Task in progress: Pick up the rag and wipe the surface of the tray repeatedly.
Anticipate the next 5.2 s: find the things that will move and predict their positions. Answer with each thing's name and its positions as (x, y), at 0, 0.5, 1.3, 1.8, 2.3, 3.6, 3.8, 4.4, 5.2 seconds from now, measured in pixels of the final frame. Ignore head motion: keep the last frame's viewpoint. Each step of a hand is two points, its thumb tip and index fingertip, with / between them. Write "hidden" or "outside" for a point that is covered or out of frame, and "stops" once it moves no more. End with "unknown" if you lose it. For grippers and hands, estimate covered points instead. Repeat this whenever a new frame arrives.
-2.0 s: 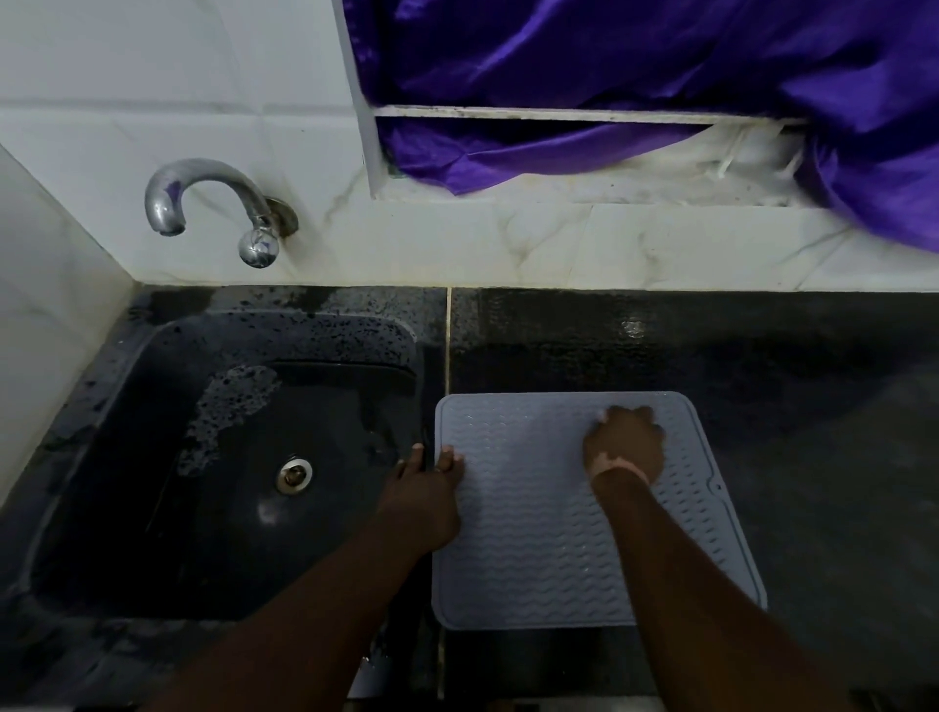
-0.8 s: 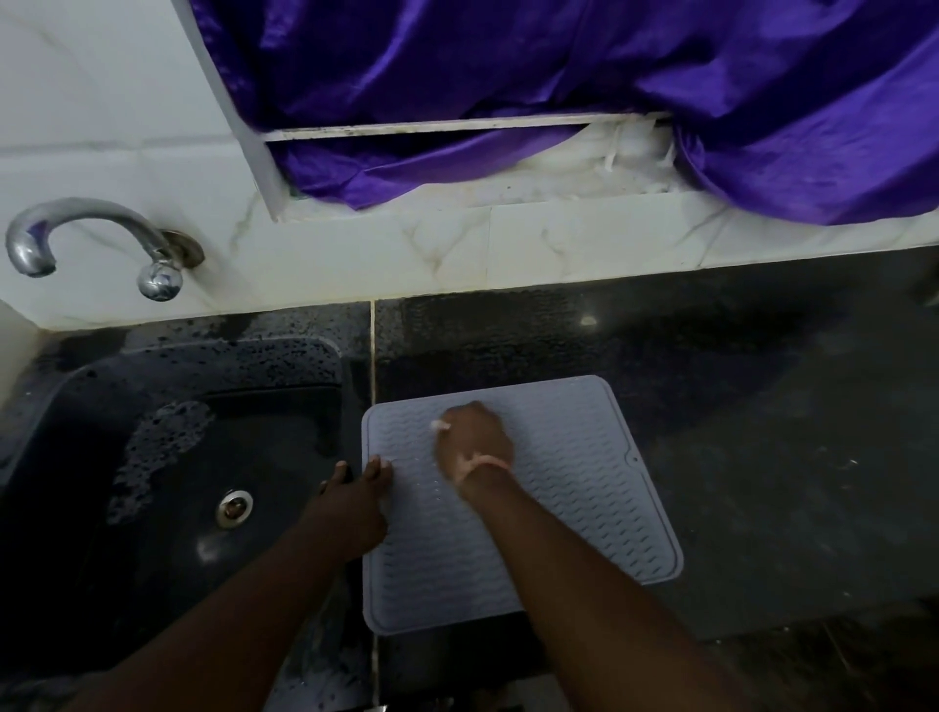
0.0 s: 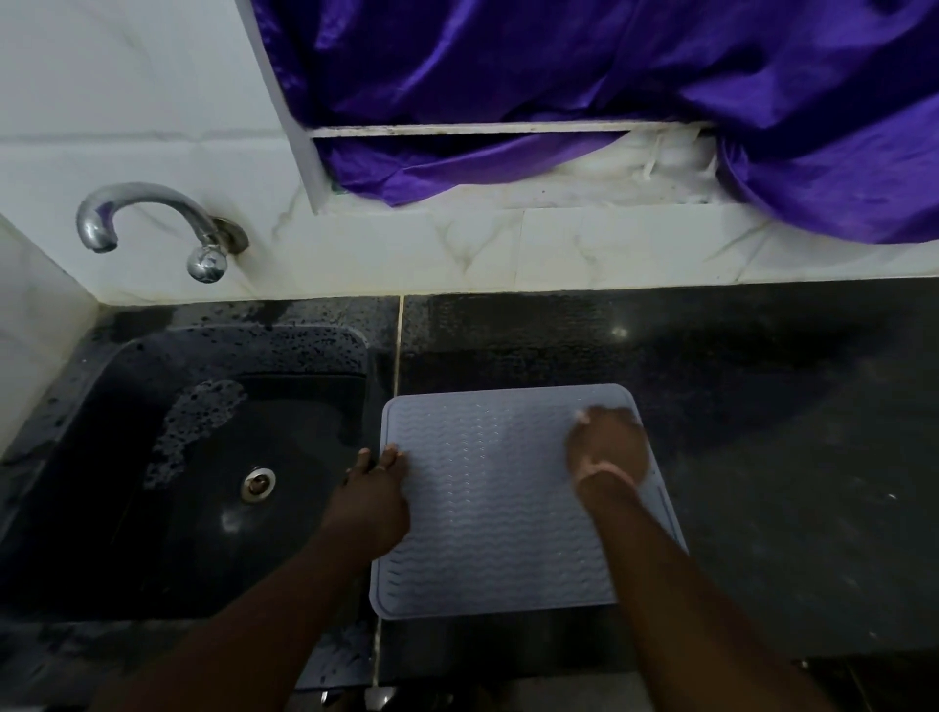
checked cloth rag: (581, 417) (516, 440) (412, 477) (602, 466) (520, 458) (410, 504) (589, 475) (424, 522) (421, 537)
left hand: (398, 501)/(402, 449) (403, 525)/(401, 469) (385, 541)/(394, 487) (377, 543)/(400, 485) (383, 544)/(400, 486) (390, 575)/(398, 516) (394, 562)/(399, 516) (393, 582)/(400, 519) (376, 615)/(393, 532)
right hand: (588, 420)/(590, 427) (418, 465)/(435, 452) (417, 481)/(422, 468) (605, 471)/(613, 464) (524, 459)/(517, 464) (400, 505)/(397, 512) (585, 476)/(580, 489) (427, 519)/(421, 519) (417, 535)/(414, 541)

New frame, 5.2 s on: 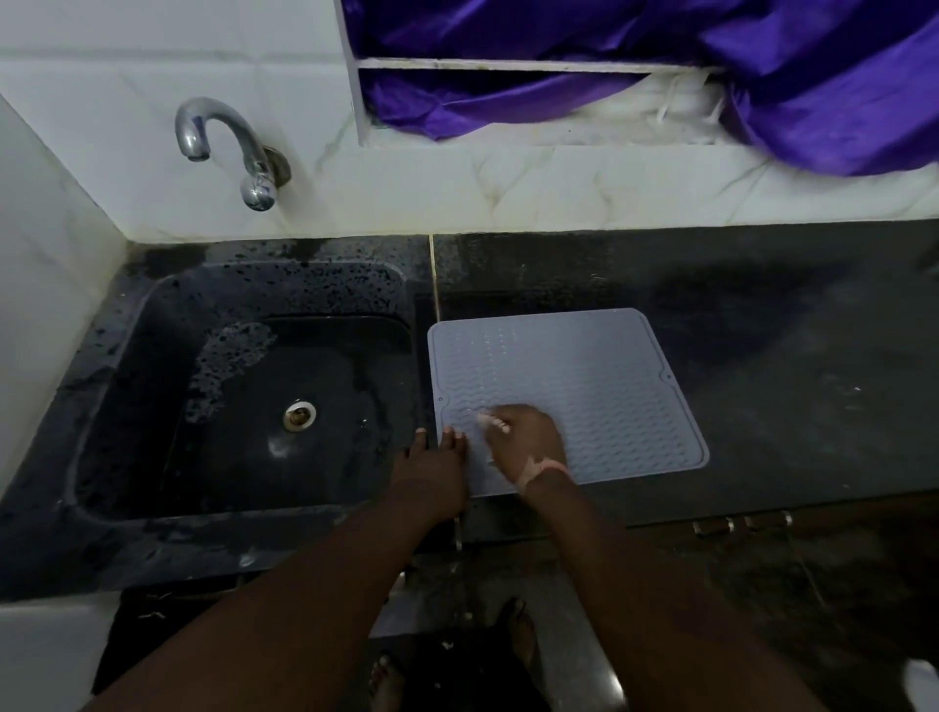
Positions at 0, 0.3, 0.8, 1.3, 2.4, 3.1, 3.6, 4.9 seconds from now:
checked cloth rag: (493, 423) (632, 413) (472, 443) (564, 425) (516, 449) (479, 482) (666, 443) (614, 419)
left hand: (455, 491)/(460, 427) (459, 486)/(457, 428) (464, 505)/(455, 447) (455, 497)/(454, 445) (440, 508)/(445, 460) (440, 514)/(443, 466) (461, 525)/(458, 470) (465, 502)/(462, 470)
right hand: (490, 420)/(485, 428) (641, 412)/(638, 426) (475, 446)/(467, 429) (570, 428)/(569, 422) (516, 450)/(508, 449) (470, 476)/(469, 488) (666, 450)/(664, 453) (610, 424)/(605, 432)

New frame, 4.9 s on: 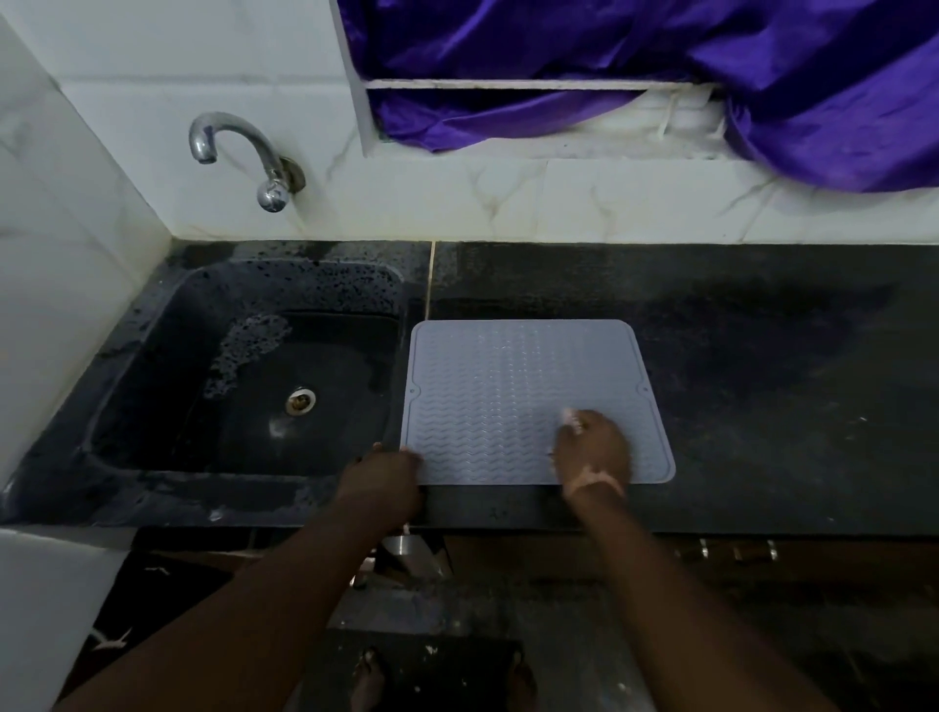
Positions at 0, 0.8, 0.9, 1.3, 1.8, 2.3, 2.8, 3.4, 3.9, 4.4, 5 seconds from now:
checked cloth rag: (571, 421) (548, 406) (606, 401) (485, 429) (553, 462) (657, 476) (598, 474) (527, 472) (632, 450) (644, 462) hidden
left hand: (412, 486)/(418, 457) (437, 454)/(450, 420) (453, 456)/(469, 415) (464, 466)/(469, 437) (548, 445)/(553, 448) (452, 470)/(444, 445) (445, 475)/(439, 449) (412, 475)/(431, 451) (400, 467)/(420, 453) (409, 470)/(415, 463) (412, 473)/(417, 484)
right hand: (565, 426)/(561, 434) (544, 403)/(539, 415) (610, 401)/(607, 412) (497, 430)/(493, 434) (542, 455)/(540, 441) (667, 482)/(656, 478) (619, 472)/(625, 483) (541, 471)/(538, 483) (634, 444)/(637, 456) (638, 456)/(645, 463) (637, 459)/(631, 460)

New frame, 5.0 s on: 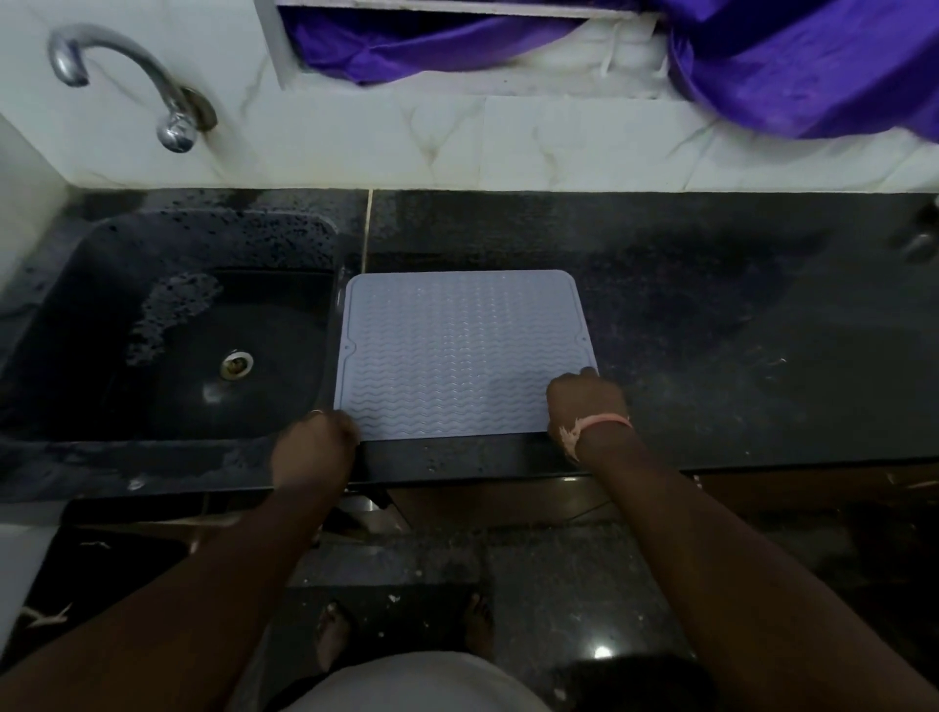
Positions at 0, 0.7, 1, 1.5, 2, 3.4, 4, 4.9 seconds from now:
checked cloth rag: hidden hidden hidden hidden (478, 398) hidden (469, 408) (386, 411)
left hand: (344, 431)/(351, 441) (338, 441)/(352, 433) (324, 448)/(346, 426) (313, 461)/(334, 432) (332, 449)/(345, 430) (401, 463)/(420, 438) (392, 462)/(414, 429) (382, 468)/(390, 438)
right hand: (570, 406)/(565, 408) (461, 407)/(457, 415) (421, 409)/(416, 416) (339, 414)/(337, 411) (455, 389)/(465, 387) (566, 401)/(563, 394) (483, 402)/(478, 404) (390, 403)/(393, 407)

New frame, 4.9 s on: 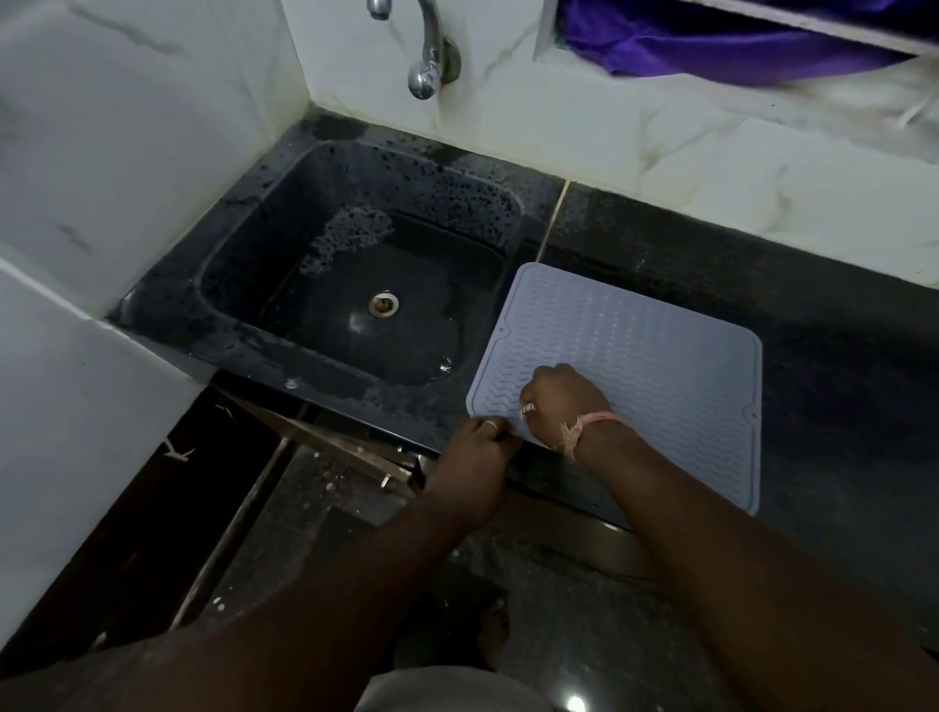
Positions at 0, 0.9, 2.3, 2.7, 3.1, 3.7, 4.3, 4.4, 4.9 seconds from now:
checked cloth rag: (527, 410) (531, 390) (743, 488) (699, 469) (651, 447) (592, 419) (552, 405) (542, 400) (491, 380)
left hand: (505, 463)/(520, 437) (504, 452)/(508, 435) (575, 474)/(596, 446) (567, 471)/(594, 446) (565, 474)/(595, 447) (565, 470)/(580, 449) (516, 447)/(524, 445) (516, 444)/(527, 441) (505, 447)/(512, 441)
right hand: (534, 404)/(534, 409) (514, 371)/(516, 370) (751, 479)/(747, 487) (713, 467)/(707, 465) (658, 449)/(652, 450) (592, 428)/(588, 428) (553, 416)/(552, 412) (542, 412)/(544, 405) (496, 378)/(502, 361)

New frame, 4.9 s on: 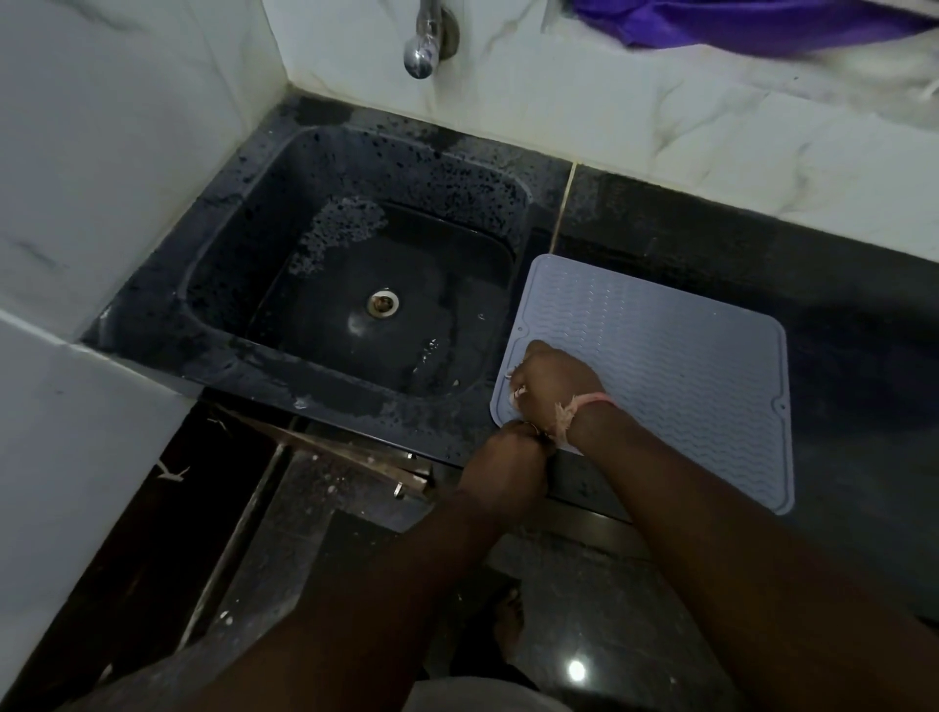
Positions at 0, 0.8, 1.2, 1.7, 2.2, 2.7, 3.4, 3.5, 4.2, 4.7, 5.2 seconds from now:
checked cloth rag: (516, 388) (747, 476) (767, 490) (754, 488) (719, 472) (660, 430) (597, 411) (588, 408) (509, 385) (628, 436) (756, 494)
left hand: (538, 459)/(544, 451) (562, 469)/(576, 427) (573, 461)/(585, 421) (582, 472)/(594, 425) (574, 460)/(592, 423) (562, 440)/(581, 414) (491, 396)/(516, 389) (489, 397)/(516, 388) (493, 393)/(499, 358) (494, 396)/(514, 372) (528, 413)/(542, 394)
right hand: (522, 385)/(526, 366) (746, 435)/(753, 445) (781, 464)/(795, 476) (783, 471)/(774, 473) (742, 457)/(739, 455) (672, 442)/(667, 442) (607, 427)/(605, 426) (596, 424)/(593, 422) (507, 400)/(514, 391) (636, 387)/(636, 390) (798, 449)/(784, 457)

